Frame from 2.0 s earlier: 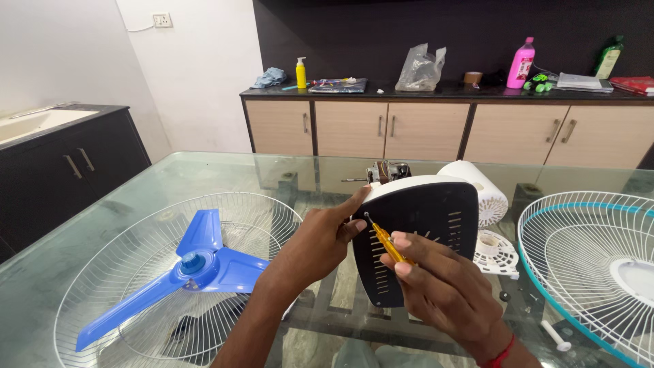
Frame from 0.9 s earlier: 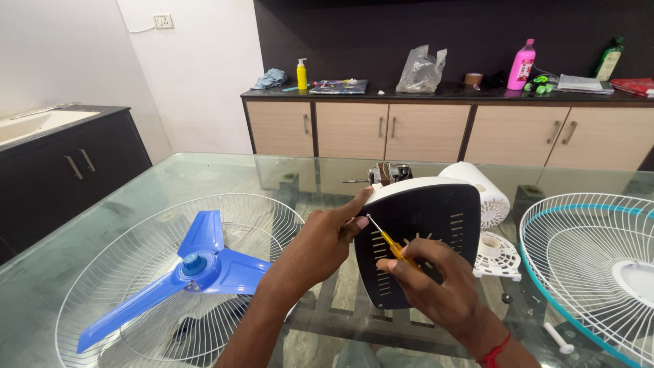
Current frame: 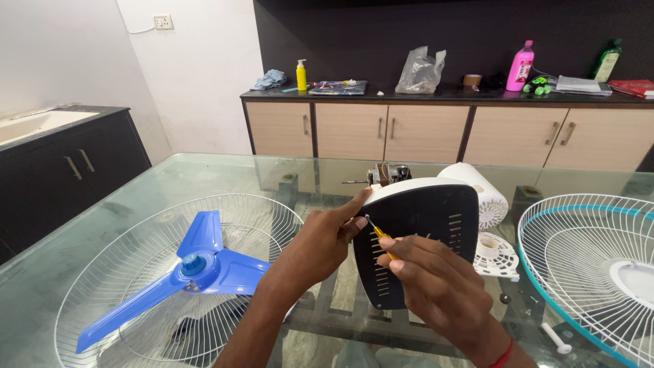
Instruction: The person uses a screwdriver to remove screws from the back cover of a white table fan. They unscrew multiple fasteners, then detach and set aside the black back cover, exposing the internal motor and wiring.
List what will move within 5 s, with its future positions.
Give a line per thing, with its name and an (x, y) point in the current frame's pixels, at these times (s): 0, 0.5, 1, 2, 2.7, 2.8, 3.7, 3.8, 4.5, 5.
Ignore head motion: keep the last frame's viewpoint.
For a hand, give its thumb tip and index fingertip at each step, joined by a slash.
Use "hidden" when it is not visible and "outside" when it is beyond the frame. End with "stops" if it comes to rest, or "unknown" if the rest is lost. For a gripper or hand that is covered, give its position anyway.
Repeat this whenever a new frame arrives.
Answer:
right hand: (383, 269)/(394, 255) (405, 260)/(400, 252) (385, 272)/(394, 258) (393, 263)/(398, 251) (402, 265)/(401, 255) (399, 263)/(403, 254) (384, 275)/(393, 265) (377, 278)/(389, 268) (378, 280)/(388, 267) (390, 273)/(393, 261)

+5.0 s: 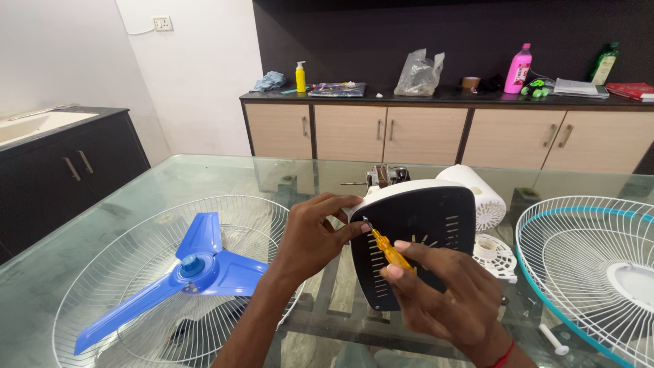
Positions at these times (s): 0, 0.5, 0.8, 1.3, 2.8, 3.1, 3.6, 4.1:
left hand: (368, 230)/(363, 201) (371, 230)/(365, 203) (370, 229)/(365, 204) (369, 228)/(364, 204) (375, 225)/(362, 205) (376, 224)/(363, 205) (374, 222)/(366, 204) (372, 225)/(363, 217)
right hand: (389, 276)/(392, 263) (406, 260)/(403, 250) (387, 273)/(386, 262) (397, 262)/(398, 250) (374, 282)/(381, 264) (397, 267)/(397, 256) (396, 265)/(393, 256) (388, 276)/(382, 266)

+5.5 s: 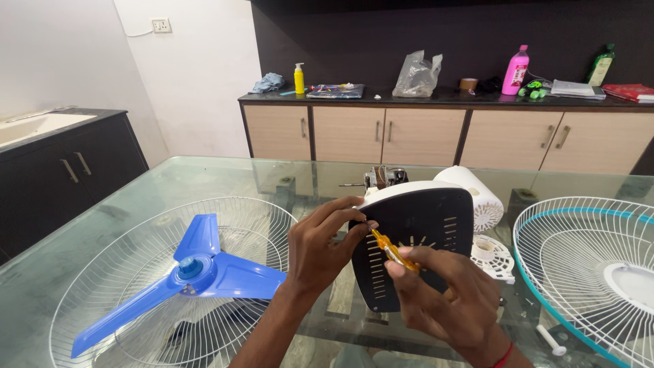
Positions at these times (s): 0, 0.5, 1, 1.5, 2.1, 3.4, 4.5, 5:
yellow-handled screwdriver: (388, 247) (387, 252) (387, 252) (388, 246) (389, 249) (390, 248) (412, 237) (482, 218)
small silver screw: (367, 223) (366, 224) (366, 224) (366, 224) (368, 224) (368, 224) (382, 222) (383, 222)
left hand: (371, 227)/(361, 219) (373, 227)/(362, 219) (372, 227)/(361, 219) (371, 227)/(361, 219) (372, 227)/(363, 219) (372, 227)/(363, 220) (379, 223)/(374, 221) (382, 222)/(381, 213)
right hand: (403, 270)/(392, 264) (384, 278)/(384, 265) (382, 281)/(383, 266) (395, 268)/(393, 256) (392, 270)/(391, 262) (382, 273)/(385, 261) (421, 253)/(437, 238) (483, 202)/(485, 170)

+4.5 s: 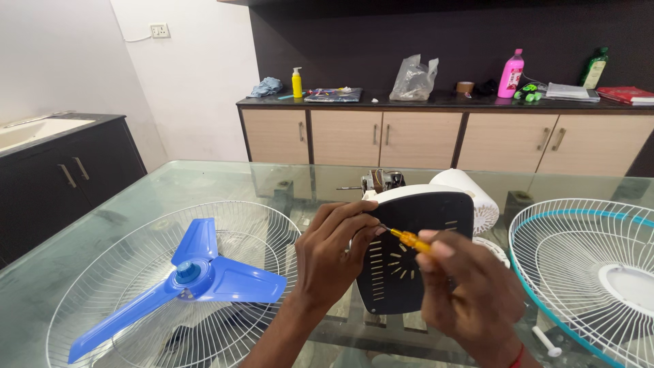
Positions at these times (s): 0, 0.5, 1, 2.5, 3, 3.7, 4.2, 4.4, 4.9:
yellow-handled screwdriver: (411, 240) (480, 220) (444, 235) (536, 230) (546, 250) (516, 276) (506, 282) (503, 287) (507, 280)
left hand: (378, 226)/(373, 224) (381, 225)/(381, 216) (379, 226)/(386, 217) (386, 245)/(371, 196) stops
right hand: (420, 255)/(436, 241) (481, 204)/(483, 173) (407, 228)/(405, 231) (503, 245)/(508, 239) (531, 268)/(531, 264) (526, 308)/(516, 296) (521, 311)/(517, 299) (517, 314)/(512, 299) (515, 310)/(514, 297)

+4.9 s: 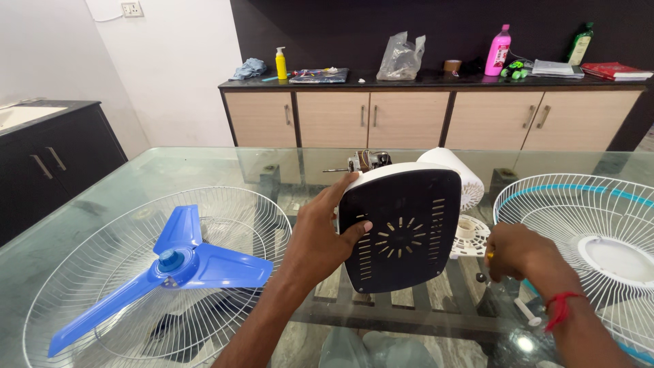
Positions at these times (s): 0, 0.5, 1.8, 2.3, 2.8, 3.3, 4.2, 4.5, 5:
yellow-handled screwdriver: (490, 254) (482, 212) (430, 234) (421, 241) (432, 197) (438, 180) (438, 169) (405, 189) (415, 191)
white fan body with black vented base cover: (401, 231) (401, 231) (360, 228) (367, 222) (365, 181) (365, 163) (376, 146) (380, 142) (379, 139)
left hand: (371, 227)/(356, 172) (369, 229)/(359, 172) (331, 243)/(318, 199) (326, 246)/(325, 239) (311, 182)/(317, 202) (299, 154)/(336, 165) (309, 156)/(356, 168) (313, 160)/(354, 173) (318, 164)/(350, 175)
right hand: (499, 282)/(498, 270) (472, 223)/(477, 213) (414, 219)/(424, 234) (406, 224)/(413, 240) (447, 169)/(425, 180) (472, 151)/(440, 159) (428, 164)/(426, 141) (389, 199)/(393, 169) (403, 198)/(426, 177)

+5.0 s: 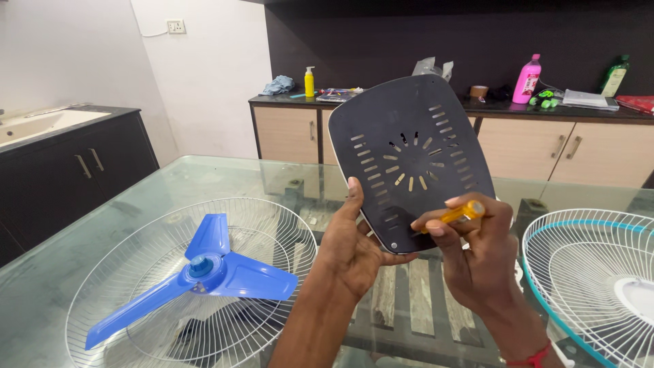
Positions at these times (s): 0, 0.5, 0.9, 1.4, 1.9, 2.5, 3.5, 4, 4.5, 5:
yellow-handled screwdriver: (448, 217) (447, 224) (444, 222) (438, 222) (428, 228) (428, 209) (434, 225) (440, 222) (428, 225) (436, 228)
white fan body with black vented base cover: (411, 163) (407, 154) (406, 150) (406, 150) (407, 150) (408, 149) (408, 147) (406, 147) (413, 149) (415, 151)
left hand: (350, 183)/(378, 195) (348, 178)/(384, 187) (346, 177)/(383, 186) (347, 176)/(384, 187) (347, 174)/(384, 187) (347, 175)/(386, 190) (351, 176)/(383, 184) (349, 175)/(386, 183) (354, 176)/(387, 184) (355, 177)/(389, 189)
right hand: (435, 222)/(459, 203) (431, 225)/(455, 210) (426, 226)/(452, 207) (419, 229)/(444, 206) (410, 235)/(428, 209) (411, 225)/(455, 181) (413, 232)/(459, 212) (427, 227)/(472, 212) (401, 245)/(445, 216) (414, 235)/(458, 217)

